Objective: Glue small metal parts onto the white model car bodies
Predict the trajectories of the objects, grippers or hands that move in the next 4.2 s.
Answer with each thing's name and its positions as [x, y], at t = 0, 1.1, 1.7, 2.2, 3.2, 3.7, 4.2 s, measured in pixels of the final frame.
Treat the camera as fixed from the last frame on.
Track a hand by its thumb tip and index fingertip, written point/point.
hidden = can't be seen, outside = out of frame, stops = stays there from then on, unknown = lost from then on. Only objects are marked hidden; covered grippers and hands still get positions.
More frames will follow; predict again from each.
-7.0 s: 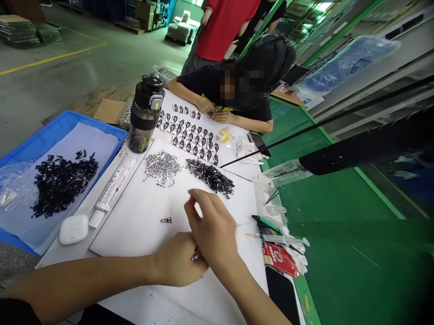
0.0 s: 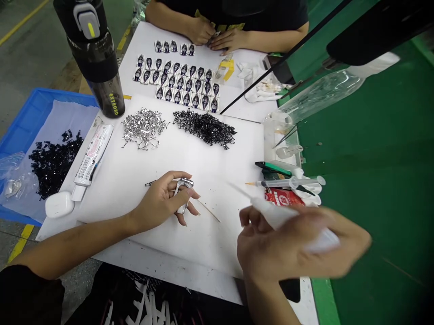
translucent glue squeeze bottle: [292, 223] [226, 178] stops
thin metal needle tool: hidden hidden hidden [227, 183] [222, 194] [222, 195] [358, 135]
left hand: [196, 189]/[192, 179] [183, 186]/[189, 187] [186, 190]/[191, 187] [193, 197]/[195, 184] [194, 196]/[194, 181] [193, 196]/[194, 182] [194, 197]/[199, 186]
right hand: [294, 212]/[269, 203] [328, 154]/[333, 145] [326, 141]/[321, 136] [263, 192]/[280, 187] [243, 199]/[268, 197] [249, 200]/[272, 197] [393, 125]/[387, 123]

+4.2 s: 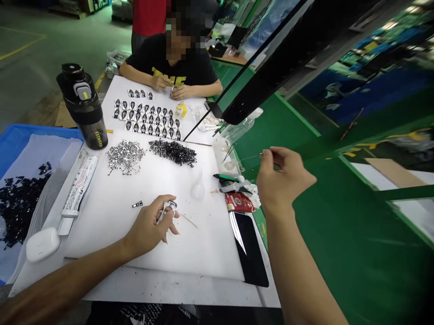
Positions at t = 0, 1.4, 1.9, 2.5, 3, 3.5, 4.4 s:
white model car body: [167, 211] [171, 219] [172, 221] [173, 221] stops
clear syringe with orange tip: [231, 188] [211, 212] [204, 212] [203, 213] [202, 214] [201, 215] hidden
right hand: [266, 151]/[266, 149] [234, 196]/[206, 204] [225, 197]/[200, 207] [225, 199]/[198, 208] stops

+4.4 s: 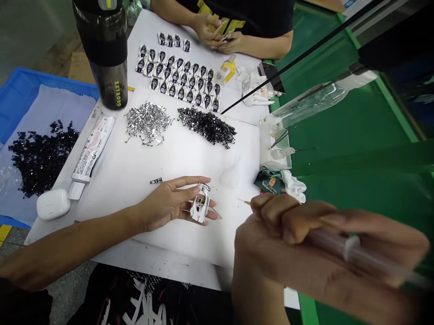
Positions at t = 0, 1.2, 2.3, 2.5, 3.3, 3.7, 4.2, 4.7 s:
white model car body: [201, 204] [203, 214] [202, 213] [202, 213] [201, 209] [199, 209] [197, 207] [187, 183]
clear syringe with orange tip: hidden [260, 215] [259, 214] [259, 214] [293, 204] [280, 195] stops
left hand: [202, 188]/[211, 182] [212, 199]/[220, 194] [211, 198]/[220, 195] [210, 198]/[219, 195] [204, 194]/[213, 191] [205, 195]/[211, 192] [203, 191]/[209, 189] [188, 173]/[192, 162]

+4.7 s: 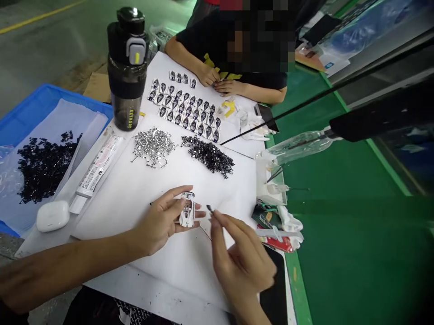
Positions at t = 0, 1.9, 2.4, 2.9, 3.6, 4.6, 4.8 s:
white model car body: [187, 209] [202, 224] [203, 225] [195, 210] [217, 233] stops
small black car part: [210, 209] [202, 223] [202, 224] [196, 210] [217, 230] stops
left hand: [189, 199]/[193, 189] [206, 217]/[203, 205] [206, 219]/[203, 205] [200, 210]/[191, 192] [204, 239]/[215, 227] [202, 237]/[215, 227] [202, 235]/[211, 226]

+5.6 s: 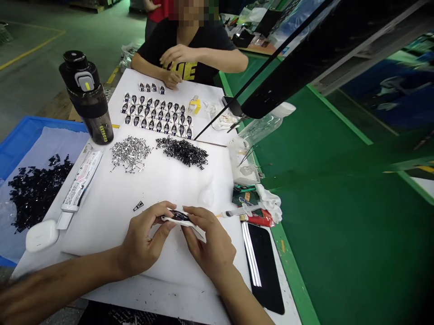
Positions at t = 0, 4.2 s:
white model car body: [179, 218] [173, 224]
left hand: [171, 222]/[174, 217] [187, 224]/[185, 204]

